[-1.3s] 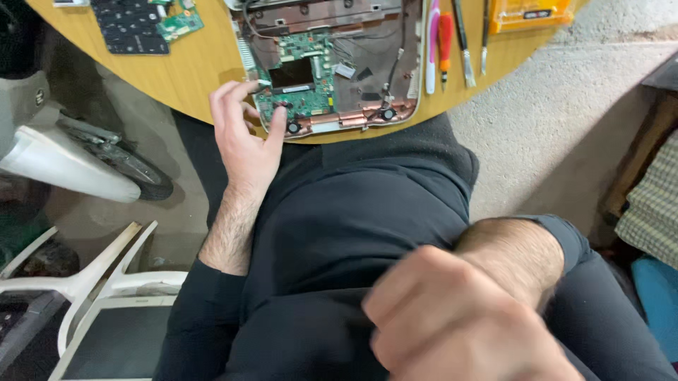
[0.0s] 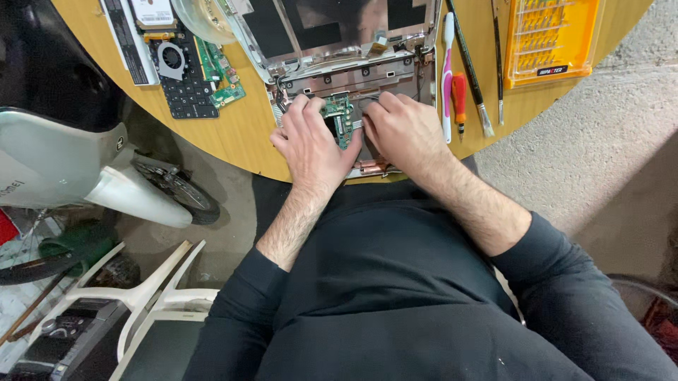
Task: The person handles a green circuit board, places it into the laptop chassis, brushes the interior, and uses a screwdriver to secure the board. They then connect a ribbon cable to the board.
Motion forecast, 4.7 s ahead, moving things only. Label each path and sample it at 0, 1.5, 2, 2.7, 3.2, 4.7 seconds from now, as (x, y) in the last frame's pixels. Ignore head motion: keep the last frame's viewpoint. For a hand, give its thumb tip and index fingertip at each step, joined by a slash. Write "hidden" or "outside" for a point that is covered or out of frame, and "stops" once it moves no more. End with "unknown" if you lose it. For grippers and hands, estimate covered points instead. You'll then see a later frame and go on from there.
green laptop motherboard: (337, 119) (322, 131) (318, 133) (316, 135) (316, 136) (321, 126)
left hand: (356, 132)/(322, 104) (335, 164)/(295, 129) (313, 163)/(255, 120) (284, 162)/(226, 120) (284, 155)/(237, 112) (355, 139)/(350, 117)
right hand: (365, 117)/(374, 122) (356, 119)/(360, 115) (356, 125)/(353, 111) (353, 154)/(351, 109) (353, 154)/(352, 109) (355, 112)/(358, 115)

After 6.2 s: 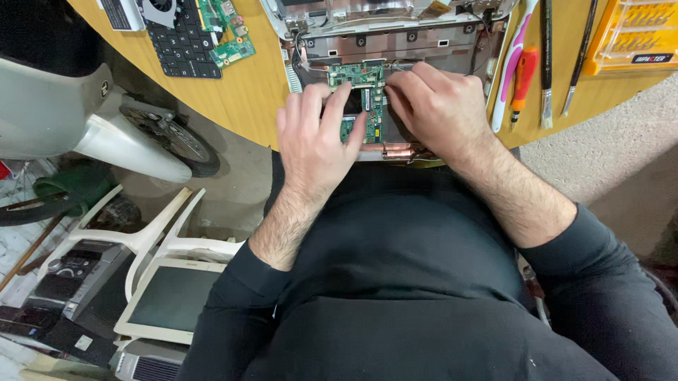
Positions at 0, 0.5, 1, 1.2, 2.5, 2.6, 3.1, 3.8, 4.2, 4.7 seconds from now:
red and orange screwdriver: (523, 80) (523, 80) (523, 80) (524, 74) (428, 120) (428, 120) (424, 121) stops
left hand: (362, 108)/(346, 84) (352, 114)/(349, 84) (368, 121)/(362, 99) (381, 126)/(375, 117) (381, 128)/(377, 101) (381, 127)/(377, 100) (381, 124)/(377, 100) (384, 124)/(380, 93) (384, 121)/(380, 90) (379, 119)/(373, 91)
right hand: (388, 81)/(394, 84) (387, 81)/(393, 84) (417, 123)/(424, 126) (506, 95)/(515, 101) (393, 104)/(413, 107) stops

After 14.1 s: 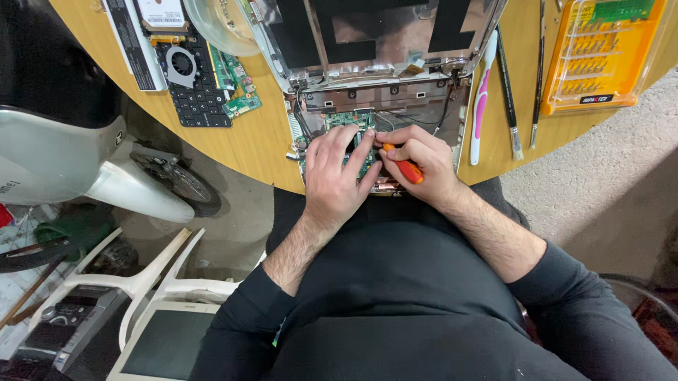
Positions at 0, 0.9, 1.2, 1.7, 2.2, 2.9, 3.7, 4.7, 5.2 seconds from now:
red and orange screwdriver: (406, 166) (404, 169) (404, 170) (405, 167) (405, 170) (404, 167) (405, 167) (498, 135) (500, 111)
left hand: (380, 159)/(373, 131) (378, 159)/(373, 134) (379, 160)/(373, 134) (379, 159)/(372, 132) (378, 159)/(373, 134) (376, 158)/(373, 132) (377, 159)/(373, 131) (374, 175)/(362, 164) (388, 156)/(383, 146)
right hand: (379, 151)/(389, 157) (380, 153)/(391, 162) (379, 153)/(391, 162) (379, 152)/(390, 160) (379, 153)/(392, 162) (379, 151)/(390, 159) (380, 151)/(390, 158) (479, 150)/(504, 109) (487, 130)/(509, 88)

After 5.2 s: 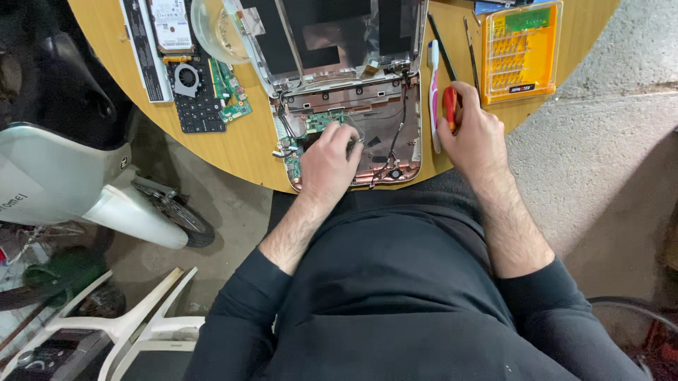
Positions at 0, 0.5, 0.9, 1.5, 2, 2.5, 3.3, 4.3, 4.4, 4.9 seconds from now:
small silver connector on thin wires: (357, 138) (346, 147) (348, 125) (354, 175) (345, 184) (372, 142) (365, 143) (353, 161) (364, 154) (350, 165)
white ribbon cable: (281, 153) (281, 153) (281, 153) (281, 153) (281, 153) (279, 155) (286, 149) (302, 146) (296, 143) (310, 134)
left hand: (361, 149)/(356, 138) (347, 148)/(343, 140) (352, 129)/(350, 119) (353, 172)/(354, 164) (343, 187)/(342, 179) (278, 162)/(262, 138) (283, 154)/(283, 144) (295, 152)/(296, 145) (288, 151)/(286, 142) (301, 140)/(303, 131)
right hand: (443, 125)/(453, 87) (443, 122)/(451, 87) (447, 122)/(459, 87) (365, 178)/(363, 169) (357, 188)/(355, 184) (378, 147)/(378, 140) (381, 140)/(381, 133) (363, 172)/(359, 160) (373, 163)/(368, 145) (354, 175)/(355, 166)

